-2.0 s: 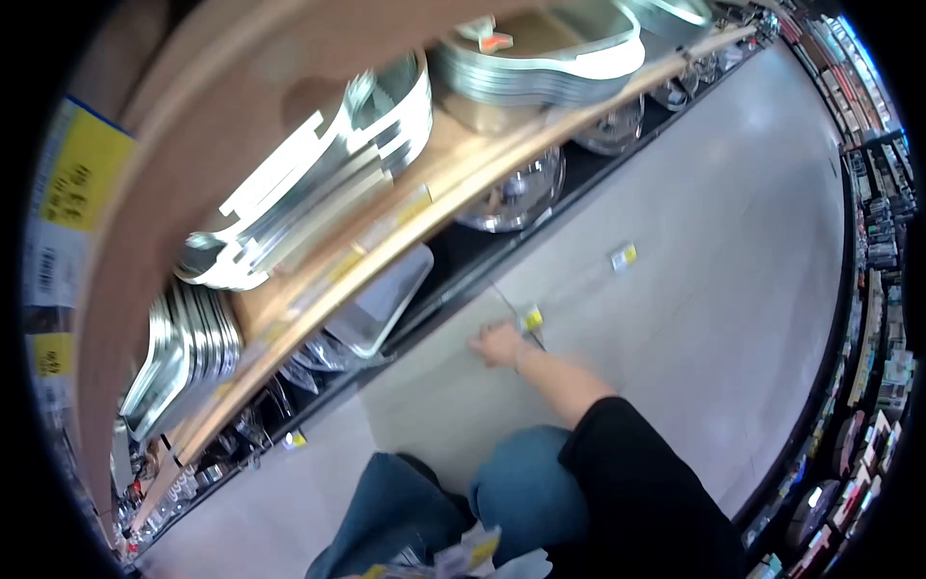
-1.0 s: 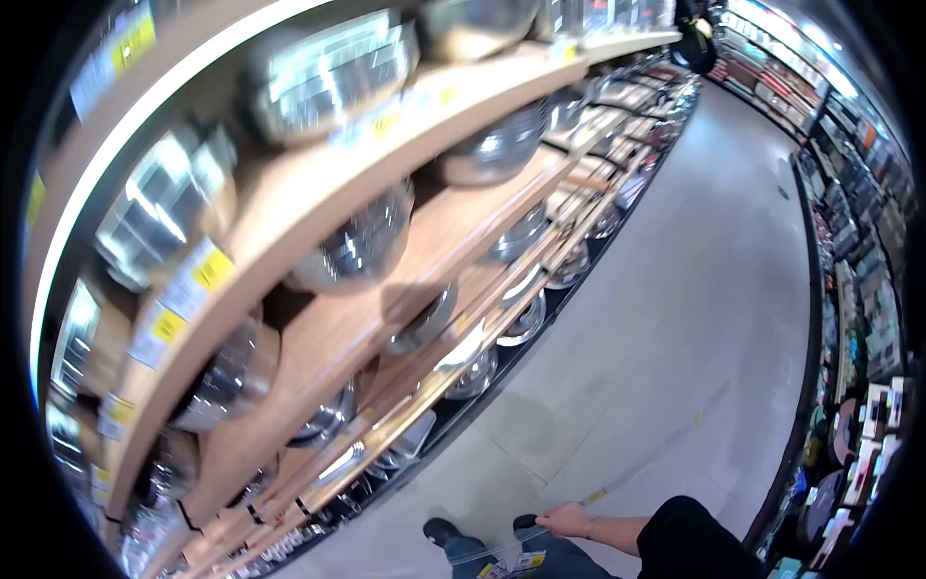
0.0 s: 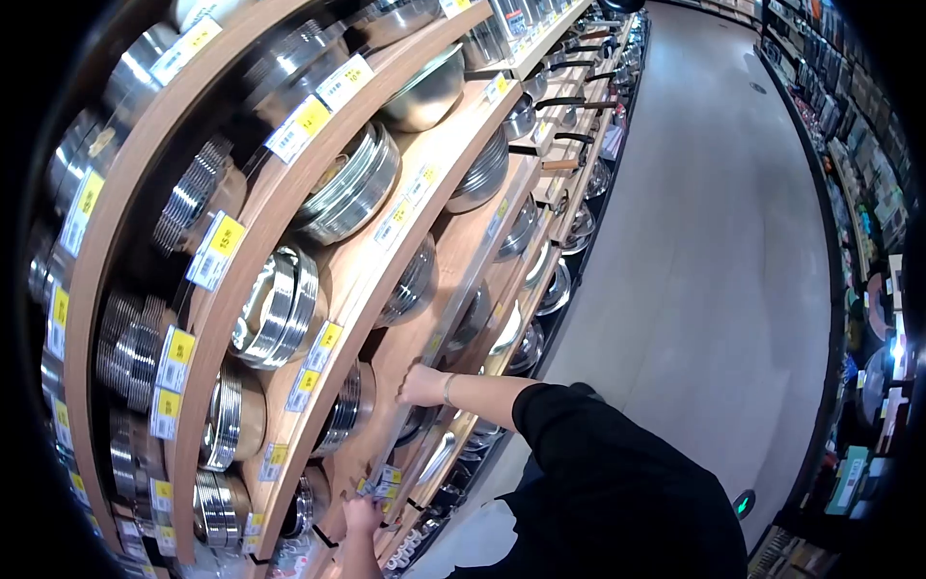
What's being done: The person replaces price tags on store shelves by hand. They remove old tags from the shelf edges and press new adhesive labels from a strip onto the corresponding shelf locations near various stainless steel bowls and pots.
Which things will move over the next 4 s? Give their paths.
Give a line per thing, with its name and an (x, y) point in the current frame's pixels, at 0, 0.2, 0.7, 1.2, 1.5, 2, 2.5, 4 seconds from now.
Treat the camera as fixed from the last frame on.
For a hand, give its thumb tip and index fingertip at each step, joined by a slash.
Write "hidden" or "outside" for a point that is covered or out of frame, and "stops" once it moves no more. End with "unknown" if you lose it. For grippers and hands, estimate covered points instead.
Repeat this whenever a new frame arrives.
clear plastic price tag rail: (422, 376) (424, 366) (418, 351) (427, 350) (436, 334) (437, 319) (437, 311) (442, 308)
long strip of yellow and white price labels: (388, 482) (388, 468) (387, 450) (383, 453) (392, 446) (401, 428) (438, 425) (627, 431)
bunch of loose price tags: (366, 489) (363, 474) (364, 457) (361, 461) (370, 450) (376, 435) (411, 439) (610, 454)
left hand: (380, 500)/(372, 501) (383, 485)/(373, 485) (381, 464)/(370, 466) (381, 469)/(371, 469) (390, 457)/(382, 452) (400, 442)/(392, 437) (432, 447)/(426, 450) (633, 448)/(627, 451)
right hand: (411, 394)/(412, 393) (412, 377)/(412, 376) (411, 354)/(410, 355) (418, 356)/(417, 356) (428, 343)/(421, 341) (435, 331)/(422, 330) (462, 296)/(453, 289) (625, 319)/(606, 322)

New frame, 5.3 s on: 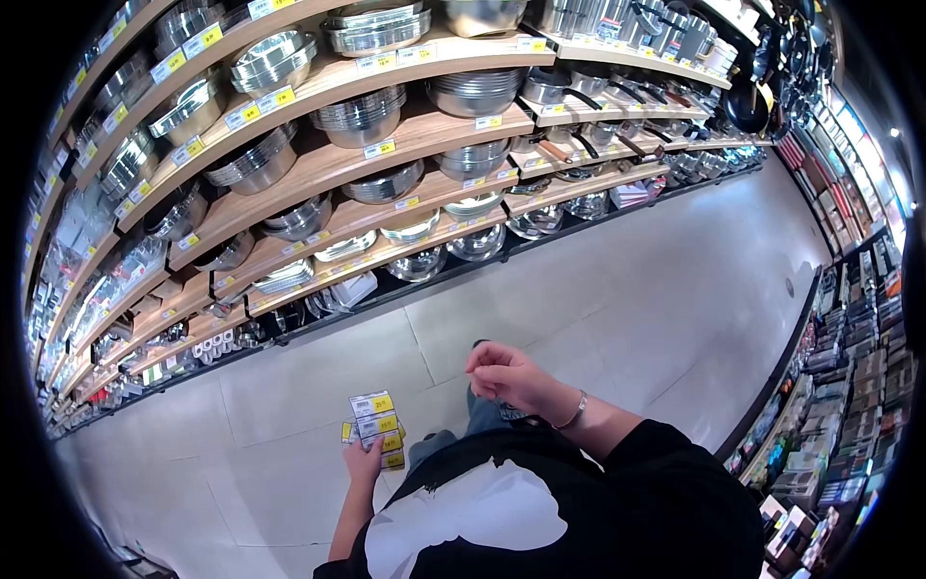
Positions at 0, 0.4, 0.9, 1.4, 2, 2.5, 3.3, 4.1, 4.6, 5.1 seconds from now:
long strip of yellow and white price labels: (378, 424) (425, 361) (501, 282) (494, 282) (494, 268) (475, 191) (541, 98) (529, 104) (523, 108) (523, 109)
bunch of loose price tags: (350, 433) (397, 370) (474, 288) (470, 291) (470, 276) (446, 201) (488, 98) (479, 106) stops
left hand: (379, 436)/(373, 434) (429, 370)/(423, 371) (507, 286)/(501, 289) (501, 285)/(496, 289) (502, 272)/(497, 276) (487, 198)/(479, 199) (545, 116)/(535, 111) (536, 119)/(526, 116) unknown
right hand: (479, 371)/(470, 367) (522, 271)/(515, 269) (507, 158)/(494, 131) (495, 147)/(486, 123) (497, 145)/(487, 121) (527, 167)/(536, 177) (564, 102)/(565, 88) (551, 103)/(551, 91) (539, 96)/(537, 89) (541, 99)/(539, 89)

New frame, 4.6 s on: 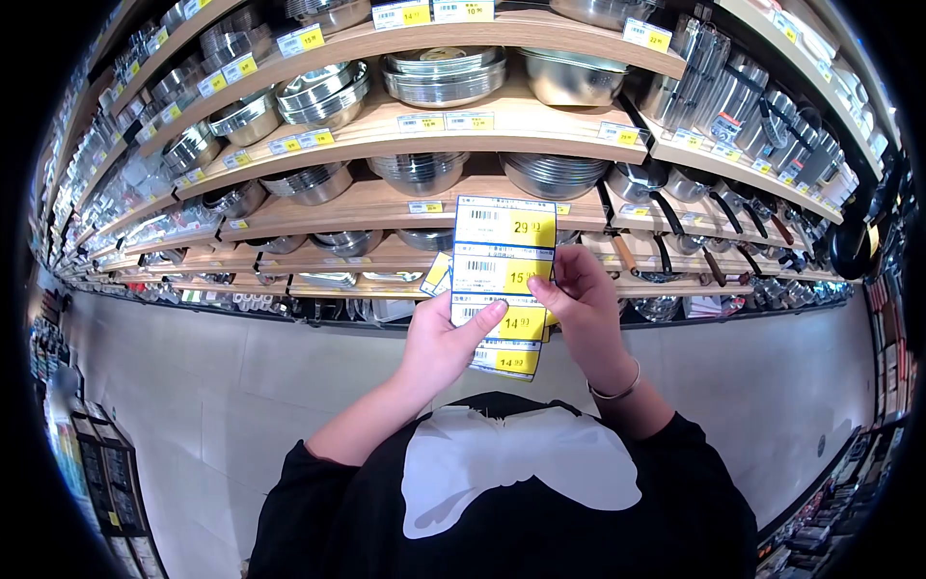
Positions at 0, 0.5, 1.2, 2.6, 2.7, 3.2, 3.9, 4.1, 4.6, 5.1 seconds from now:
long strip of yellow and white price labels: (501, 289) (501, 290) (506, 292) (494, 273) (493, 275) (503, 258) (543, 307) (530, 316) (515, 307) (555, 333)
bunch of loose price tags: (435, 279) (437, 276) (434, 282) (435, 243) (434, 245) (436, 264) (438, 283) (444, 281) (441, 266) (487, 302)
right hand: (531, 277)/(539, 259) (532, 281)/(540, 261) (540, 269)/(535, 252) (513, 222)/(510, 220) (513, 221)/(507, 218) (514, 283)/(512, 252) (551, 298)/(553, 287) (528, 315)/(521, 299) (516, 330)/(507, 302) (565, 284)/(568, 295)

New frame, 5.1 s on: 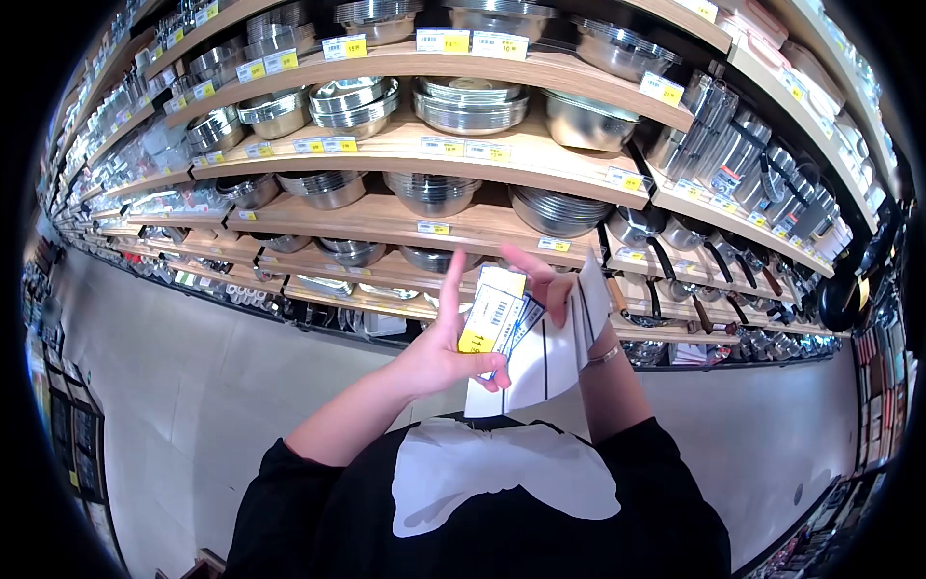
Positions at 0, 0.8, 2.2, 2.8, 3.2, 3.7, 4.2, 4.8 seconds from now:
long strip of yellow and white price labels: (553, 347) (530, 331) (559, 302) (564, 312) (548, 321) (569, 302) (574, 294) (557, 294)
bunch of loose price tags: (493, 314) (484, 344) (452, 280) (453, 280) (463, 283) (459, 276) (446, 266) (434, 261)
short two-label price strip: hidden hidden hidden hidden hidden (492, 324) (488, 318) (474, 294)
left hand: (500, 353)/(465, 255) (492, 346)/(496, 303) (468, 294)/(482, 301) (470, 292)/(488, 293) (479, 303)/(494, 309) (470, 298)/(493, 301) (461, 283)/(479, 288) (443, 274)/(471, 285)
right hand: (566, 303)/(567, 315) (543, 339)/(513, 310) (572, 293)/(566, 278) (579, 311)/(575, 294) (560, 313)/(557, 293) (578, 297)/(576, 277) (586, 296)/(579, 276) (563, 293)/(562, 276)

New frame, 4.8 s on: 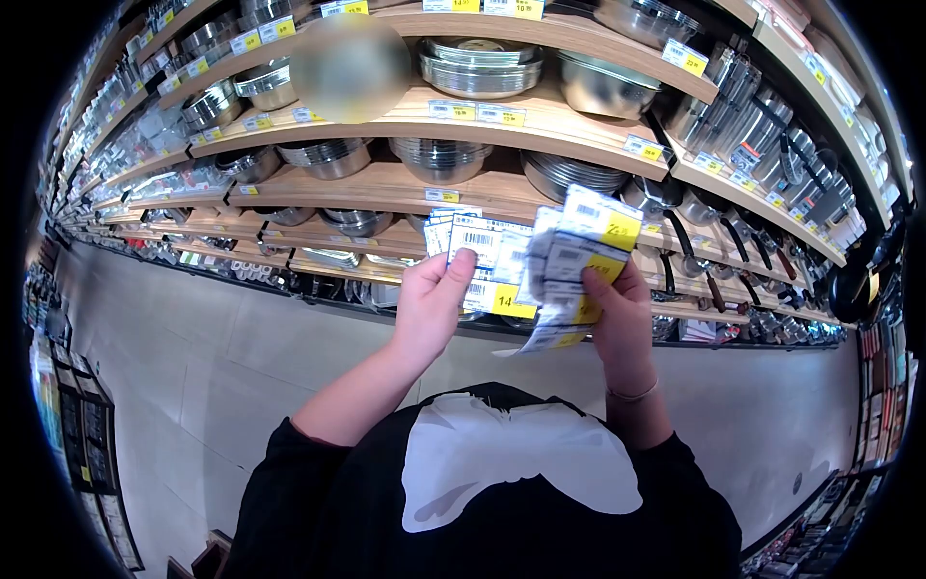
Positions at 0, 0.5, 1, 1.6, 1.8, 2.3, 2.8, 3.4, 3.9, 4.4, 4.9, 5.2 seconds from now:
long strip of yellow and white price labels: (582, 269) (608, 266) (606, 269) (575, 245) (550, 230) (529, 241) (523, 260) (500, 287) (522, 307) (502, 319) (506, 307) (513, 311)
bunch of loose price tags: (447, 232) (436, 224) (436, 225) (458, 241) (462, 243) (459, 243) (473, 267) (465, 286) (498, 308) (482, 320) (490, 310) (497, 312)
short two-label price strip: (492, 268) (490, 260) (492, 261) (520, 284) (521, 286) (519, 293) (520, 300) (508, 320) (532, 327) (507, 338) (526, 323) (529, 332)
left hand: (457, 247)/(488, 258) (441, 232)/(483, 251) (444, 238)/(481, 256) (479, 259)/(497, 278) (485, 260)/(505, 277) (467, 261)/(487, 266) (494, 285)/(504, 286) (488, 306)/(491, 306) (514, 318)/(516, 318) (494, 329)/(497, 329) (504, 321)/(506, 321) (509, 322)/(513, 319)
right hand: (589, 268)/(587, 249) (614, 267)/(614, 246) (617, 266)/(614, 244) (582, 271)/(578, 239) (563, 277)/(561, 240) (547, 273)/(534, 257) (541, 289)/(543, 283) (531, 310)/(529, 306) (545, 321)/(547, 318) (515, 337)/(514, 332) (538, 325)/(534, 317) (539, 335)/(538, 326)

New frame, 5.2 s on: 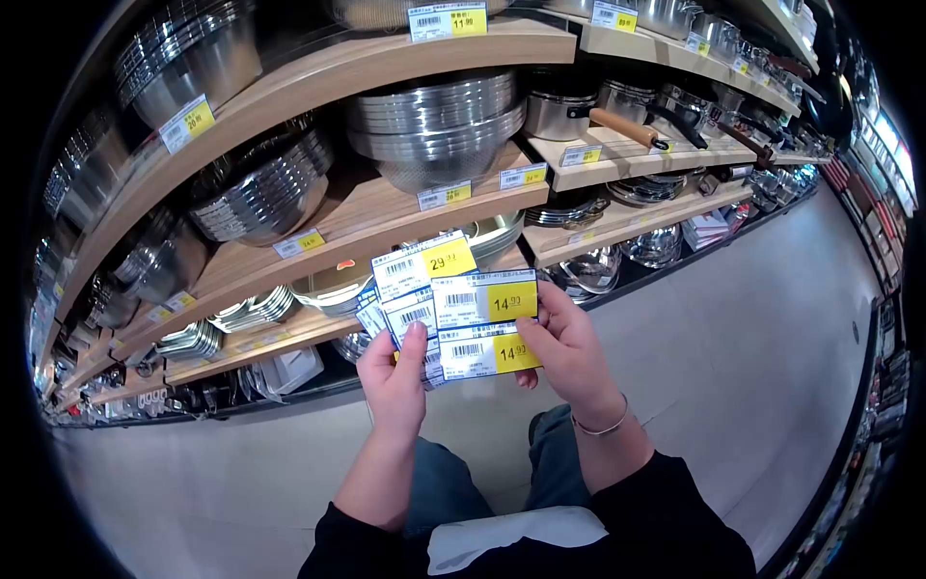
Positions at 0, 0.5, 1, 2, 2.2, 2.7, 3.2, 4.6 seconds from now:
long strip of yellow and white price labels: (415, 289) (397, 305) (418, 326) (406, 288) (410, 288) (399, 257) (352, 218) (317, 254)
bunch of loose price tags: (372, 311) (352, 329) (363, 352) (360, 307) (349, 298) (315, 302) (305, 356) (380, 354)
short two-label price strip: (486, 324) (460, 335) (435, 417) (434, 406) (491, 364) (444, 325) (373, 196) (412, 379)
left hand: (414, 324)/(426, 312) (408, 341)/(410, 331) (412, 355)/(405, 347) (400, 309)/(392, 309) (400, 307)/(398, 300) (337, 298)/(354, 294) (322, 354)/(337, 348) (405, 374)/(400, 365)
right hand: (518, 319)/(504, 297) (493, 327)/(484, 301) (448, 359)/(437, 357) (437, 368)/(449, 337) (468, 306)/(467, 271) (422, 268)/(424, 269) (354, 179)/(356, 190) (396, 325)/(396, 309)

